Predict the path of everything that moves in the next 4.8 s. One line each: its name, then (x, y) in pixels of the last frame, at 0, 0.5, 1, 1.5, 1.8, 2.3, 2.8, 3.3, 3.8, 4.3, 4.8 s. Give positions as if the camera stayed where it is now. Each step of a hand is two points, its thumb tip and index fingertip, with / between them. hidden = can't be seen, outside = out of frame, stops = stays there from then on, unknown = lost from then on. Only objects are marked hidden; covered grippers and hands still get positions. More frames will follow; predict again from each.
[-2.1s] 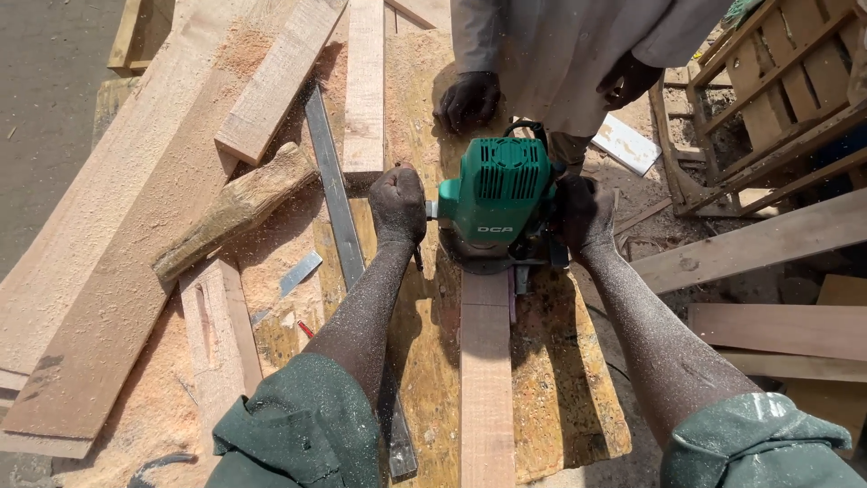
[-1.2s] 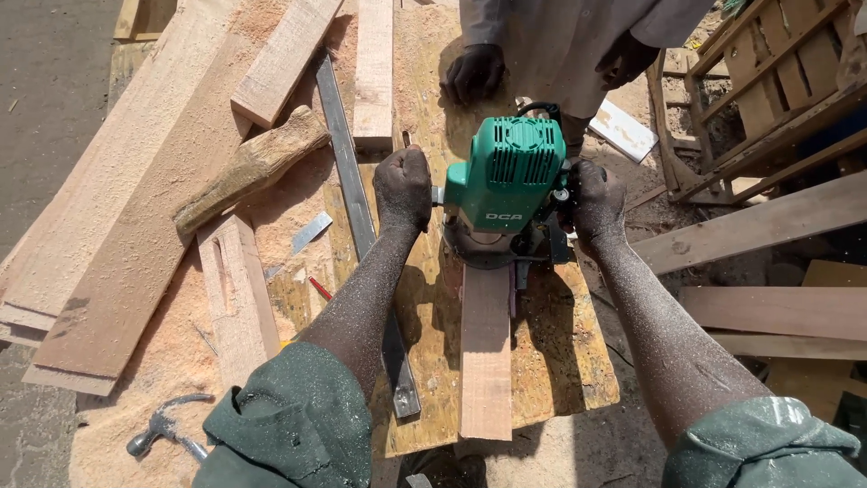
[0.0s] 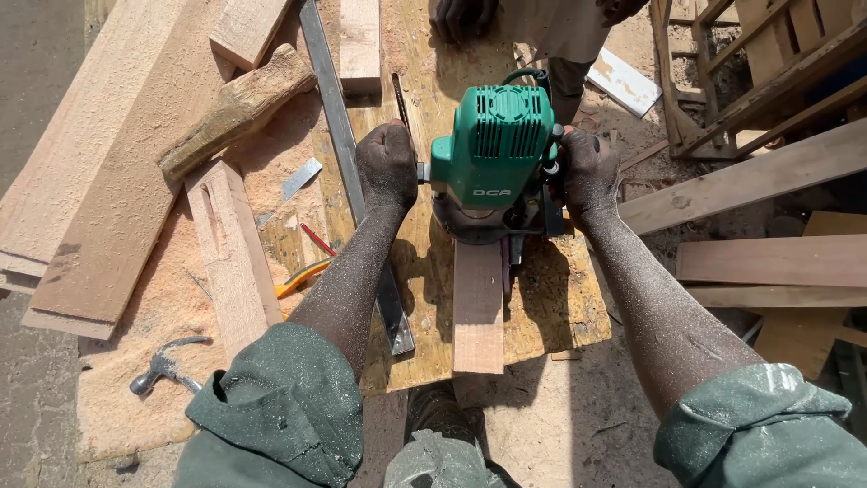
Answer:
green DCA plunge router: (493, 163) (490, 164) (496, 154) (499, 136) (502, 128) (499, 106) (498, 86) (497, 76) (498, 58) (501, 83) (500, 123)
left hand: (397, 118)/(412, 148) (399, 127)/(412, 158) (398, 113)/(412, 143) (400, 100)/(410, 128) (398, 95)/(409, 122) (400, 70)/(407, 101) (401, 51)/(404, 83) (404, 43)/(416, 68) (406, 32)/(417, 55) (407, 55)/(417, 77) (402, 88)/(413, 117)
right hand: (559, 126)/(556, 156) (554, 140)/(559, 169) (561, 118)/(563, 149) (560, 104)/(559, 133) (561, 102)/(558, 128) (562, 75)/(554, 102) (565, 58)/(556, 90) (558, 46)/(553, 70) (555, 29)/(547, 54) (559, 60)/(547, 84) (561, 88)/(557, 117)

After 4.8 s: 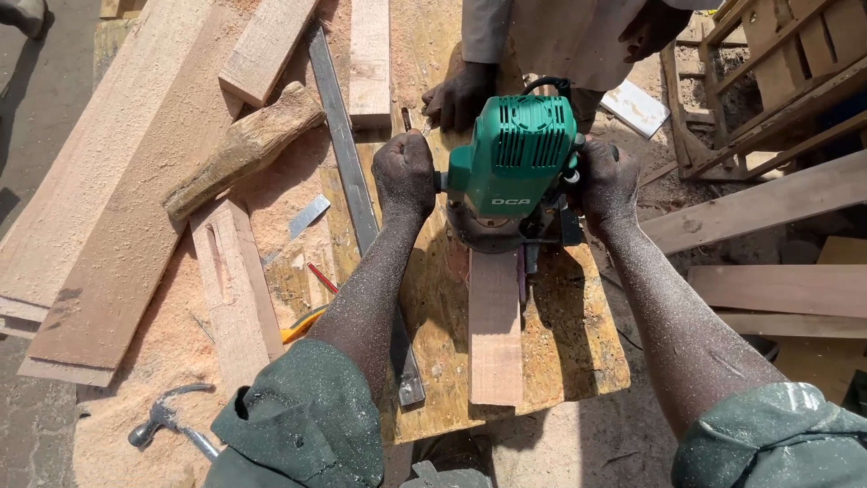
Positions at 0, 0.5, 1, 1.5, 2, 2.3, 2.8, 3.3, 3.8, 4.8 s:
green DCA plunge router: (515, 171) (513, 144) (512, 125) (516, 107) (522, 172) (519, 181) (510, 136) (515, 147) (512, 194) (515, 199)
left hand: (414, 135)/(424, 163) (416, 111)/(424, 138) (423, 100)/(430, 120) (423, 78)/(432, 97) (417, 136)/(428, 163) (417, 142)/(426, 167) (423, 110)/(428, 130) (424, 112)/(431, 140) (415, 156)/(425, 184) (416, 159)/(425, 189)
right hand: (578, 138)/(574, 166) (576, 115)/(575, 139) (572, 101)/(570, 123) (573, 77)/(569, 97) (584, 140)/(584, 165) (582, 144)/(583, 170) (579, 116)/(573, 138) (599, 132)/(594, 137) (588, 152)/(585, 182) (588, 160)/(587, 191)

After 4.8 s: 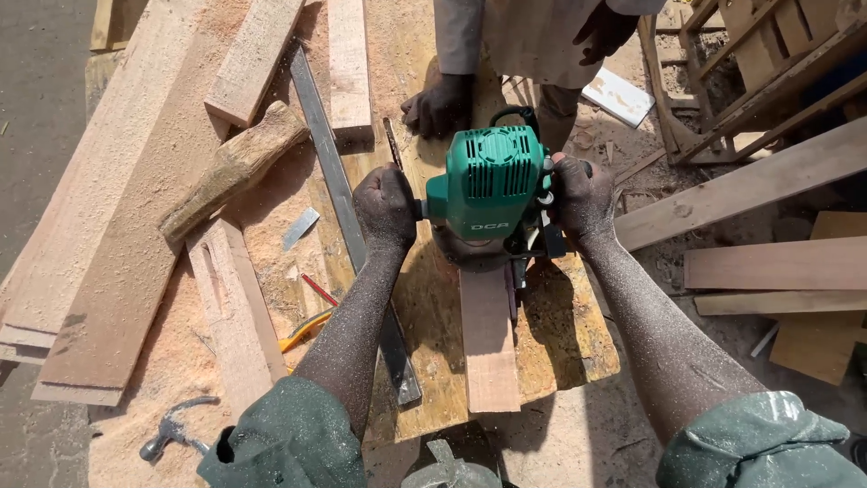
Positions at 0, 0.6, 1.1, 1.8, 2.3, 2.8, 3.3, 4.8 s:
green DCA plunge router: (489, 198) (488, 193) (487, 209) (487, 204) (484, 182) (478, 123) (488, 192) (533, 327)
left hand: (393, 168)/(404, 195) (395, 166)/(406, 189) (395, 178)/(406, 199) (391, 173)/(402, 199) (397, 154)/(408, 176) (395, 96)/(407, 118) (385, 156)/(393, 190) (414, 290)/(426, 323)
right hand: (555, 156)/(557, 186) (547, 153)/(551, 181) (551, 166)/(555, 191) (554, 162)/(559, 193) (541, 146)/(546, 170) (545, 99)/(543, 128) (560, 148)/(560, 180) (609, 288)/(600, 312)

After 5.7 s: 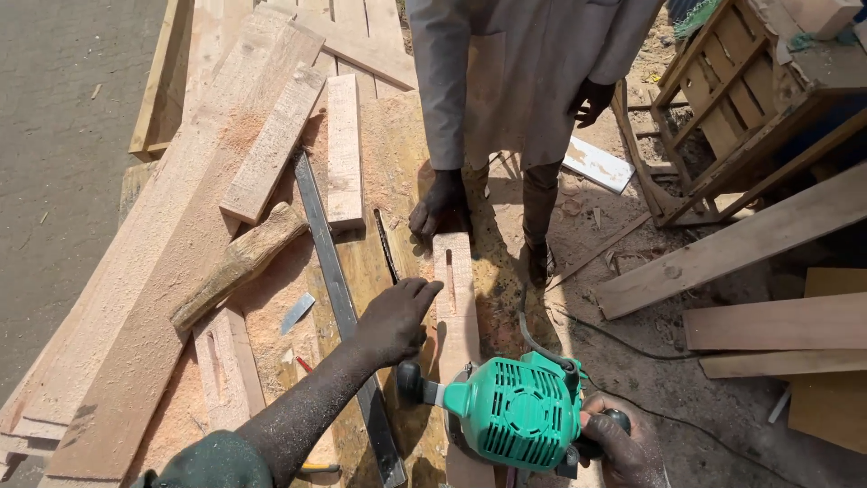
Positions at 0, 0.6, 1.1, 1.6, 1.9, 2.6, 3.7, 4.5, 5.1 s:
green DCA plunge router: (512, 412) (577, 421) (650, 431) (486, 347) (480, 336) (483, 338) (484, 342) (480, 335) (479, 312)
short pale wooden board: (458, 342) (492, 310) (495, 304) (465, 275) stops
left hand: (419, 329)/(440, 281) (477, 309)/(483, 299) (496, 315)/(462, 320) (370, 301)/(419, 319) (370, 323)/(397, 328) (395, 294)/(405, 309) (399, 297)/(408, 322) (398, 301)/(409, 317) (400, 276)/(409, 296)

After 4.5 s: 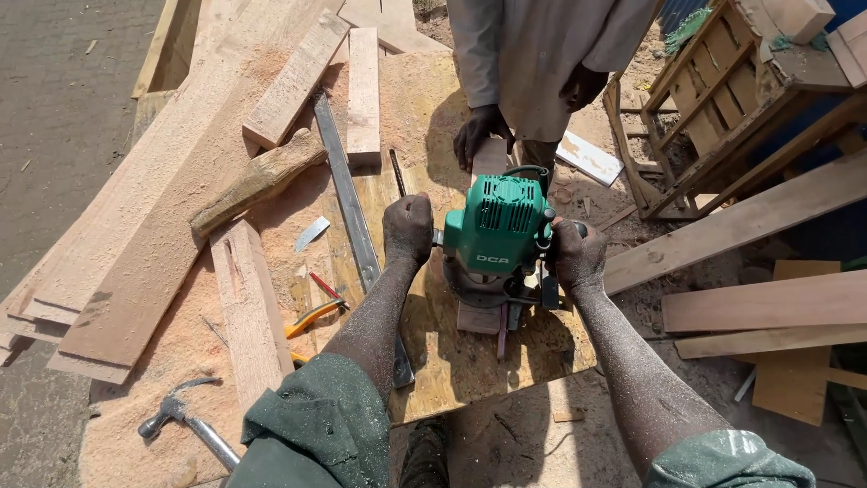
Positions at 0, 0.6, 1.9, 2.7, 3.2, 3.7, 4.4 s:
green DCA plunge router: (497, 237) (498, 216) (500, 198) (498, 252) (497, 263) stops
left hand: (425, 200)/(431, 221) (427, 180)/(433, 203) (429, 164)/(438, 181) (417, 218)/(425, 234) (421, 222)/(428, 240) (420, 224)/(427, 243) (419, 228)/(424, 250)
right hand: (560, 220)/(560, 240) (555, 200)/(554, 221) (547, 186)/(544, 204) (552, 240)/(548, 258) (555, 256)/(552, 274) stops

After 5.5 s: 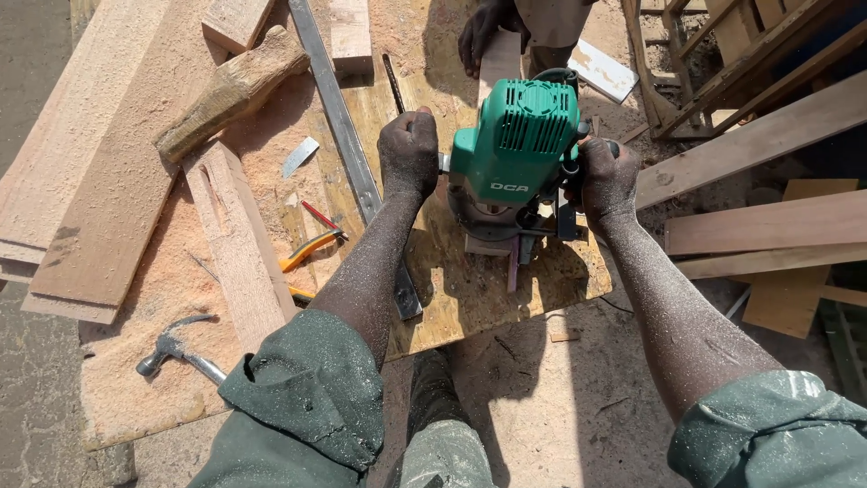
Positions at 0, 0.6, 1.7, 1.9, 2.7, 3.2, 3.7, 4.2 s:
green DCA plunge router: (516, 157) (518, 151) (519, 144) (518, 136) (519, 131) (518, 158) (513, 146) (513, 127)
left hand: (423, 109)/(432, 136) (426, 104)/(437, 130) (424, 98)/(435, 127) (425, 90)/(435, 119) (424, 88)/(437, 115) (425, 115)/(434, 139) (419, 101)/(432, 128) (422, 84)/(420, 121)
right hand: (577, 137)/(575, 160) (579, 133)/(580, 158) (580, 130)/(580, 151) (578, 118)/(577, 140) (580, 116)/(577, 139) (578, 146)/(577, 167) (577, 129)/(577, 150) (573, 108)/(588, 137)

